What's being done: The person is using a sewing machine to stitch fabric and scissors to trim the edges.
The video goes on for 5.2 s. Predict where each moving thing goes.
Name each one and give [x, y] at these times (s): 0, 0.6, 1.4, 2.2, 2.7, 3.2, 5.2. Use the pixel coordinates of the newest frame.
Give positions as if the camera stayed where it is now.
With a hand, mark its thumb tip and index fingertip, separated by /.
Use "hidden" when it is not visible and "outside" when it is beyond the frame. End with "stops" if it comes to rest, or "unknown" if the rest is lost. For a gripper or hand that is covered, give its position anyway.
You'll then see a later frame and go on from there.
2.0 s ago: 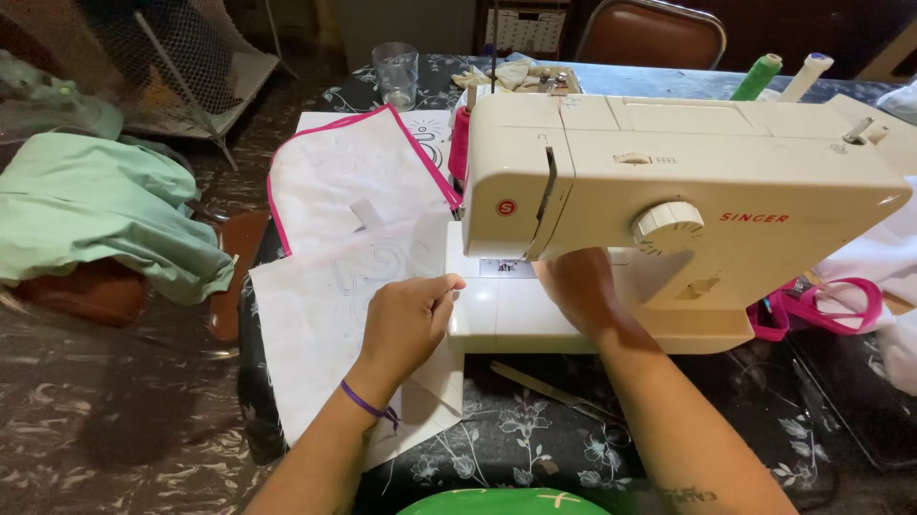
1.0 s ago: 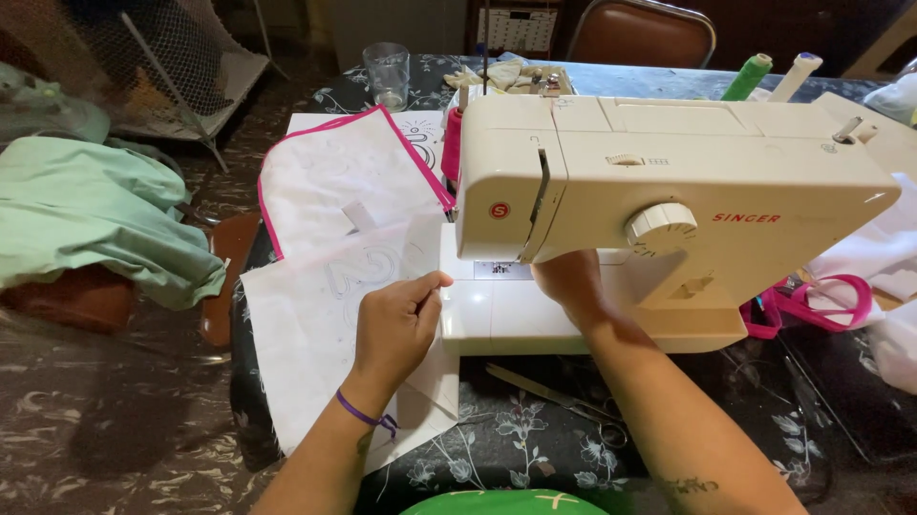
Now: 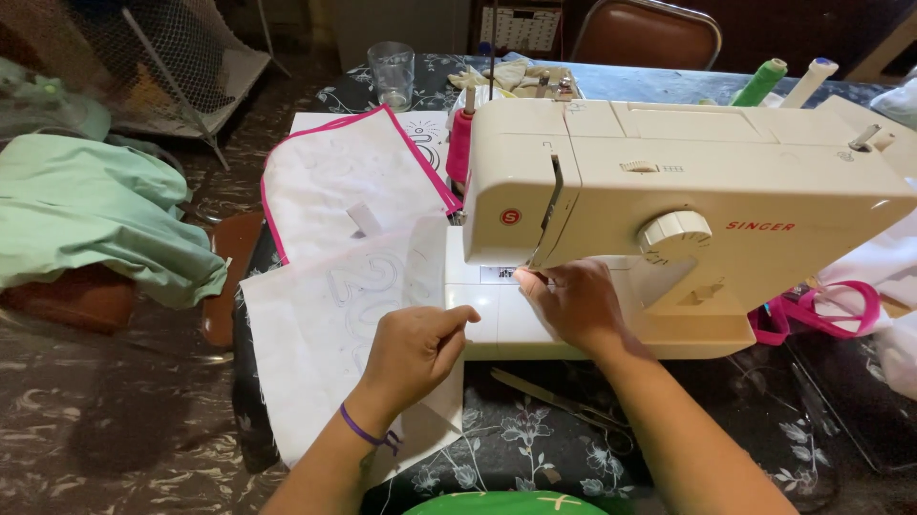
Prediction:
metal scissors: [567, 405] [567, 405] [567, 405] [567, 405] [567, 405] [567, 405] outside
thin pink thread strand: [494, 298] [504, 327] [517, 353] [528, 450] [509, 384] [477, 472] [521, 324]
left hand: [463, 326]/[476, 314] [485, 375]/[505, 362] [511, 412]/[524, 401] [521, 469]/[532, 492] [475, 378]/[488, 372] [450, 465]/[459, 481] outside
right hand: [518, 269]/[528, 289] [742, 334]/[735, 319] [879, 142]/[866, 186] [551, 488]/[533, 473] [583, 457]/[565, 458] [632, 455]/[625, 420] outside

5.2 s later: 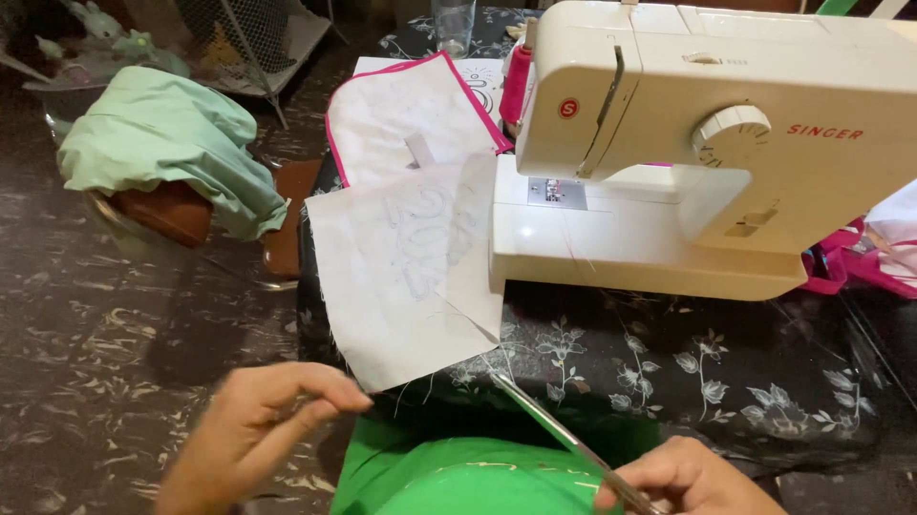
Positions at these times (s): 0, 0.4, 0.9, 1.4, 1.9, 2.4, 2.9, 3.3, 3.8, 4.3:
metal scissors: [590, 458] [700, 380] [652, 330] [670, 361] stops
thin pink thread strand: [569, 240] [569, 240] [569, 240] [569, 240] [569, 240] [569, 240] [569, 240] [541, 207] stops
left hand: [329, 397]/[351, 401] [260, 342]/[237, 301] [541, 383]/[539, 392] [543, 361]/[539, 360] [547, 356]/[537, 334] [541, 313]/[540, 317] [535, 270]/[536, 269] [515, 207]/[519, 194] [537, 193]/[541, 183] [534, 189]/[541, 182]
right hand: outside/[604, 498] [717, 435]/[759, 429] [629, 391]/[626, 371] [545, 374]/[541, 354] [546, 338]/[546, 343] [542, 330]/[538, 333] [538, 292]/[533, 292] [544, 212]/[548, 213] [572, 183]/[568, 207] [576, 191]/[574, 222]

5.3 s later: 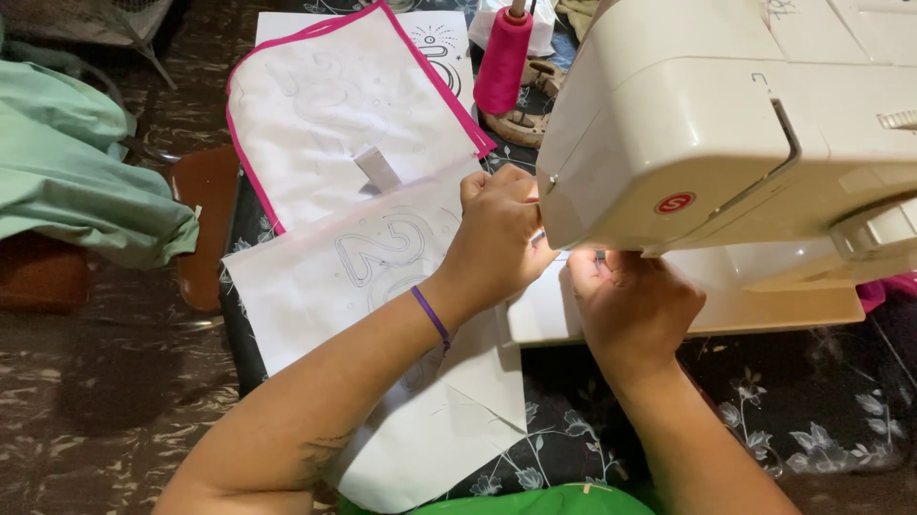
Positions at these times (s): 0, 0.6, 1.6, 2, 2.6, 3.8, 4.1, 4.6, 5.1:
thin pink thread strand: [562, 253] [560, 252] [493, 209] [462, 208] [431, 207] [418, 217] [422, 221] hidden hidden
left hand: [553, 229]/[554, 233] [554, 224]/[555, 222] [399, 153]/[395, 146] [325, 150]/[318, 144] [265, 157]/[257, 153] [227, 182]/[217, 182] [232, 191]/[224, 194] [324, 372]/[330, 368] [399, 335]/[404, 331]
right hand: [609, 244]/[615, 285] [604, 244]/[613, 283] [592, 300]/[593, 299] [595, 292]/[597, 287] [569, 274]/[604, 271] [580, 244]/[591, 250] [613, 301]/[618, 304] [512, 442]/[489, 341] [569, 372]/[581, 292]

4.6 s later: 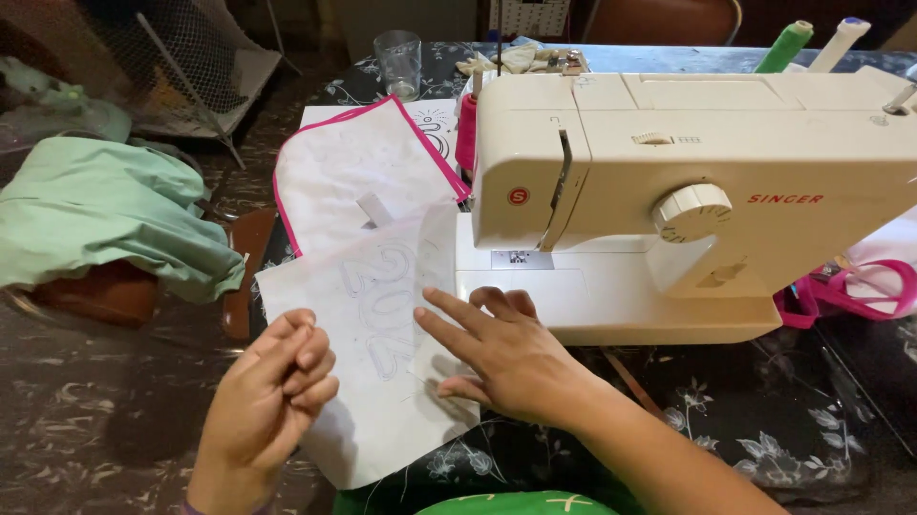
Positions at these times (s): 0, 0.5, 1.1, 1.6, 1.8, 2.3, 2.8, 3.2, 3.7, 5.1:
left hand: [304, 328]/[307, 324] [357, 301]/[363, 301] [352, 296]/[358, 293] [356, 309]/[362, 307] [391, 314]/[394, 312] [424, 242]/[420, 226] [468, 220]/[450, 215] [470, 201]/[466, 200] [457, 187]/[454, 186] [424, 376]/[410, 382]
right hand: [438, 388]/[426, 312] [505, 356]/[508, 286] [516, 385]/[505, 316] [530, 359]/[520, 288] [539, 327]/[534, 260] [536, 258]/[579, 292] [570, 238]/[595, 258] [602, 251]/[624, 273] [622, 281]/[642, 304] [574, 239]/[603, 291]

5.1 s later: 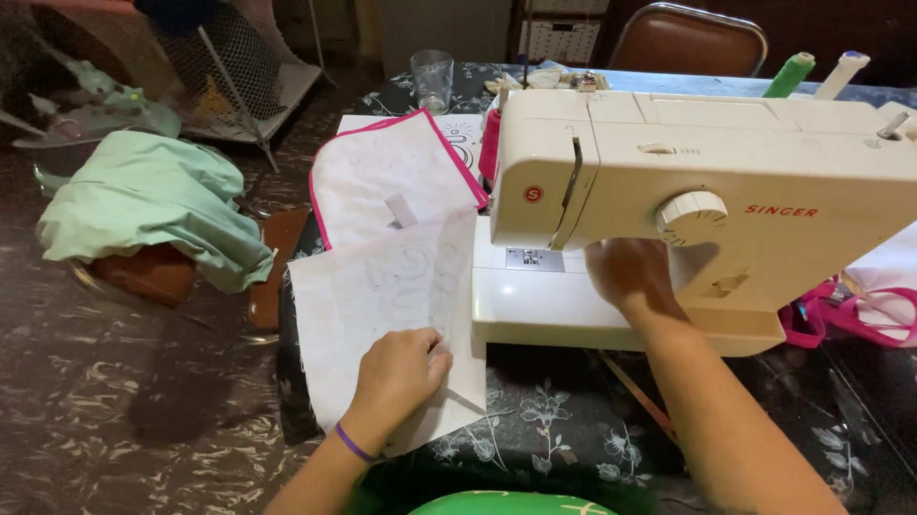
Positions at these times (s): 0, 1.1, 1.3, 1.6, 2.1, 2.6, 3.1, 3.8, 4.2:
white printed fabric piece without trim: [390, 322] [443, 420] [465, 425] [474, 418] [476, 422] [481, 419] [531, 378] [522, 335] [520, 337]
left hand: [442, 357]/[429, 362] [416, 372]/[419, 372] [410, 354]/[400, 354] [361, 298]/[362, 287] [467, 455]/[472, 414] [476, 390]/[473, 388] [523, 300]/[531, 282] [521, 307]/[533, 275] [526, 298]/[537, 272]
right hand: [590, 238]/[615, 288] [545, 399]/[524, 385] [580, 393]/[558, 384] [603, 394]/[586, 385] [516, 402]/[509, 399] [499, 409]/[502, 393] [553, 292]/[561, 306] [551, 281]/[558, 280] [556, 271]/[587, 286]

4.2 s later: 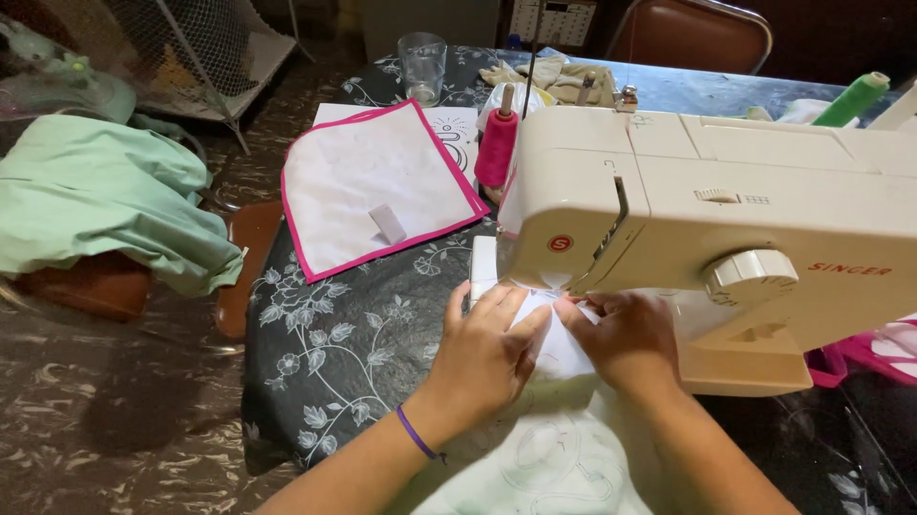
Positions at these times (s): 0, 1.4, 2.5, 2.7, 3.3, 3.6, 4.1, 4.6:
white printed fabric piece without trim: [545, 429] [535, 414] [483, 441] [477, 429] [491, 405] [497, 419] stops
left hand: [534, 340]/[547, 310] [499, 337]/[539, 331] [494, 336]/[519, 320] [489, 338]/[525, 314] [498, 342]/[523, 314] [506, 353]/[511, 326] [519, 361]/[521, 323] [520, 362]/[523, 319]
right hand: [564, 302]/[599, 321] [589, 248]/[585, 277] [514, 347]/[530, 359] [515, 350]/[524, 351] [521, 343]/[526, 345] [522, 343]/[522, 337] [521, 343]/[523, 334] [520, 343]/[526, 342]

